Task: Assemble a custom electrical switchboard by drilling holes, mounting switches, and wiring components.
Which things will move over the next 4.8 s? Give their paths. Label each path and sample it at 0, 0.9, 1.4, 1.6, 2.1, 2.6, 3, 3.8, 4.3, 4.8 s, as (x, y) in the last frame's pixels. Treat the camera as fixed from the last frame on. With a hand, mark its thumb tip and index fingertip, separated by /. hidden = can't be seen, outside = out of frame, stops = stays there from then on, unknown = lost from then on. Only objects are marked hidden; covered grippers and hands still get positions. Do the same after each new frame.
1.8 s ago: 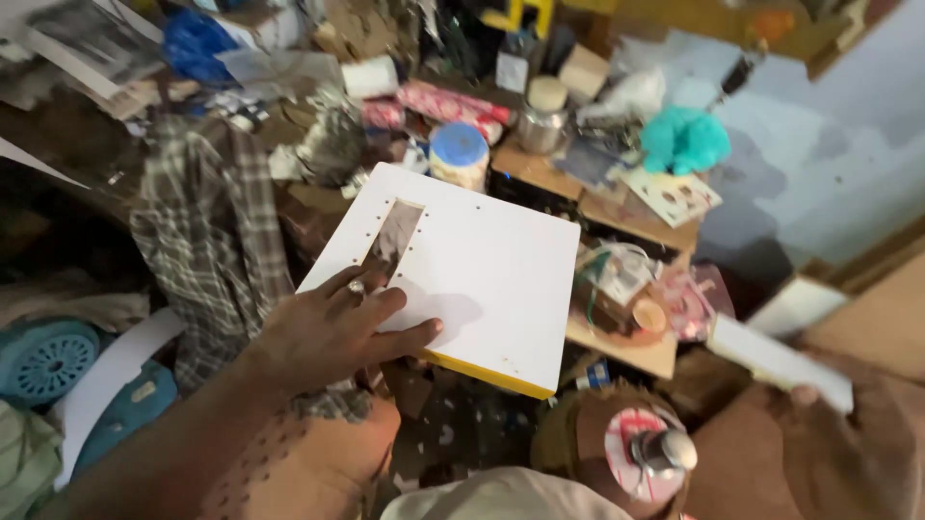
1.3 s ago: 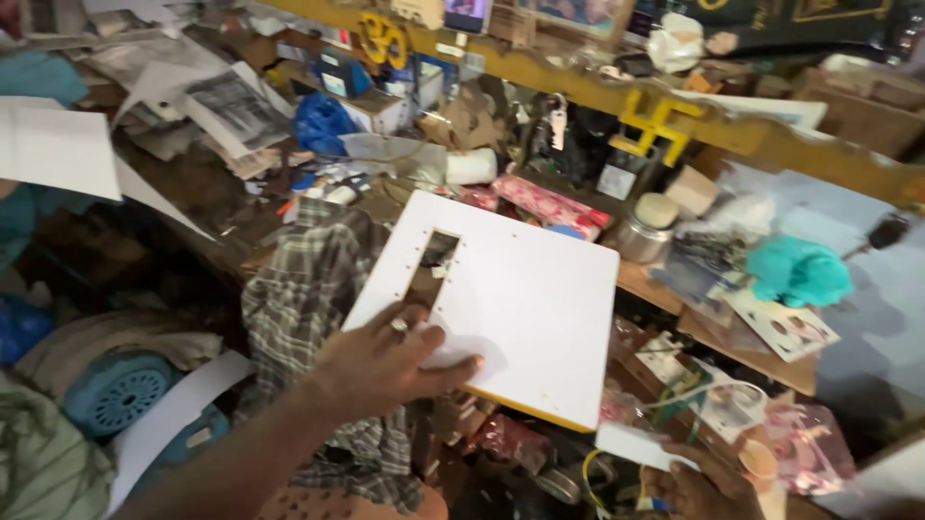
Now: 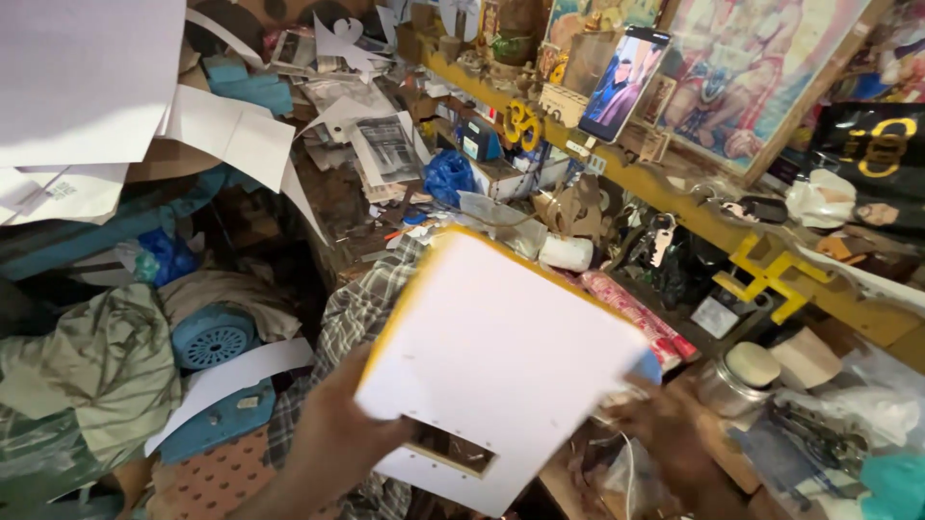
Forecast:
white switchboard box with yellow edges: (491, 361) (292, 358) (347, 319) (364, 283) (398, 248) (387, 240) (406, 263) (328, 310) (250, 332) (282, 326)
white five-pin socket: hidden hidden (565, 321) (570, 292) (511, 296) (451, 294) (465, 310) (419, 348) (358, 349) (376, 349)
left hand: (417, 427)/(402, 350) (300, 458)/(275, 433) (329, 393)/(316, 375) (350, 355)/(337, 350) (391, 315)/(360, 305) (392, 324)/(344, 302) (404, 334)/(359, 317) (311, 374)/(299, 365) (210, 402)/(215, 383) (237, 386)/(247, 374)
right hand: (627, 416)/(622, 379) (549, 339)/(559, 307) (548, 331)/(559, 311) (549, 307)/(570, 264) (492, 315)/(491, 268) (440, 302)/(458, 261) (463, 323)/(473, 275) (493, 305)/(489, 272) (505, 354)/(493, 324) (523, 291)/(517, 281)

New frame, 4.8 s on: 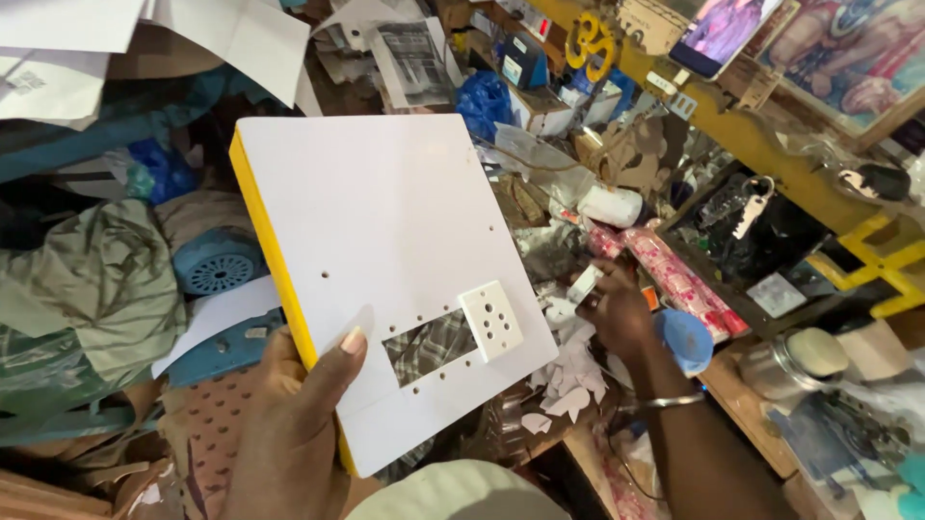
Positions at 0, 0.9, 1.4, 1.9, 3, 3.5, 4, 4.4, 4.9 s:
white switchboard box with yellow edges: (393, 274) (462, 277) (413, 258) (385, 273) (426, 260) (344, 242) (349, 260) (345, 265) (404, 266)
white five-pin socket: (491, 319) (495, 315) (498, 313) (474, 318) hidden (438, 284) (433, 299) (429, 308) hidden
white rocker switch: (584, 285) (519, 344) (469, 321) (444, 328) hidden (414, 295) (408, 311) (405, 320) hidden
white rocker switch: hidden hidden hidden hidden (465, 333) (392, 307) (385, 321) (384, 329) hidden
white rocker switch: hidden hidden hidden hidden hidden hidden hidden (543, 258) (431, 380)
left hand: (349, 333)/(343, 318) (438, 324)/(427, 303) (381, 309)/(373, 298) (343, 315)/(335, 311) (399, 308)/(391, 291) (322, 299)/(315, 295) (304, 301)/(297, 296) (307, 301)/(303, 296) (366, 317)/(365, 296)
right hand: (598, 278)/(590, 265) (515, 359)/(518, 307) (588, 264)/(584, 260) (524, 325)/(525, 318) (461, 356)/(453, 295) (540, 249)/(541, 247) (511, 296)/(521, 294) (552, 255)/(551, 251) (434, 405)/(435, 356)

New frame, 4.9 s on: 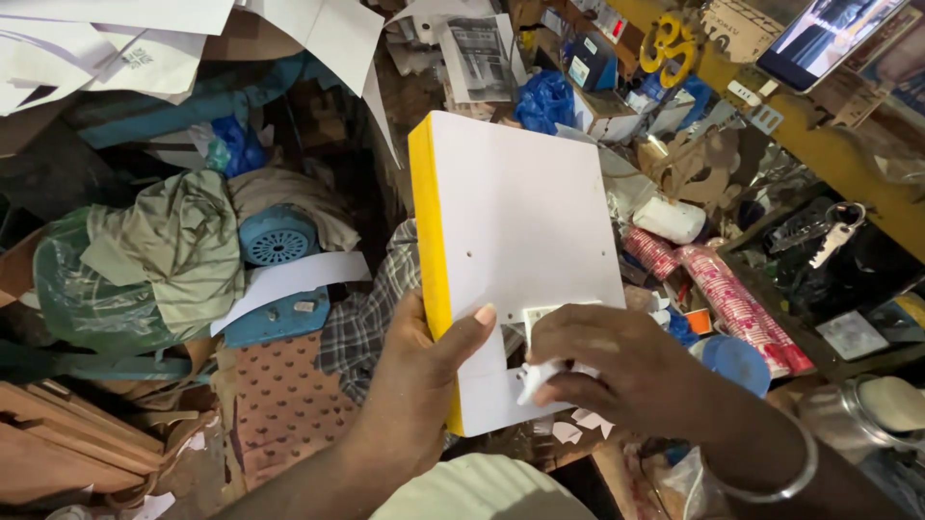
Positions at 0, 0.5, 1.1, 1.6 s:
white switchboard box with yellow edges: (517, 267) (529, 273) (514, 278) (641, 315)
white five-pin socket: hidden hidden (582, 335) (703, 381)
white rocker switch: hidden hidden (553, 340) (672, 378)
white rocker switch: hidden hidden (530, 344) (647, 374)
white rocker switch: (538, 380) (522, 354) (506, 348) (622, 371)
left hand: (484, 312)/(472, 292) (497, 314)/(482, 297) (475, 305)/(462, 290) (589, 327)/(567, 321)
right hand: (539, 404)/(544, 357) (522, 393)/(522, 330) (630, 333)/(610, 316) (749, 401)/(694, 397)

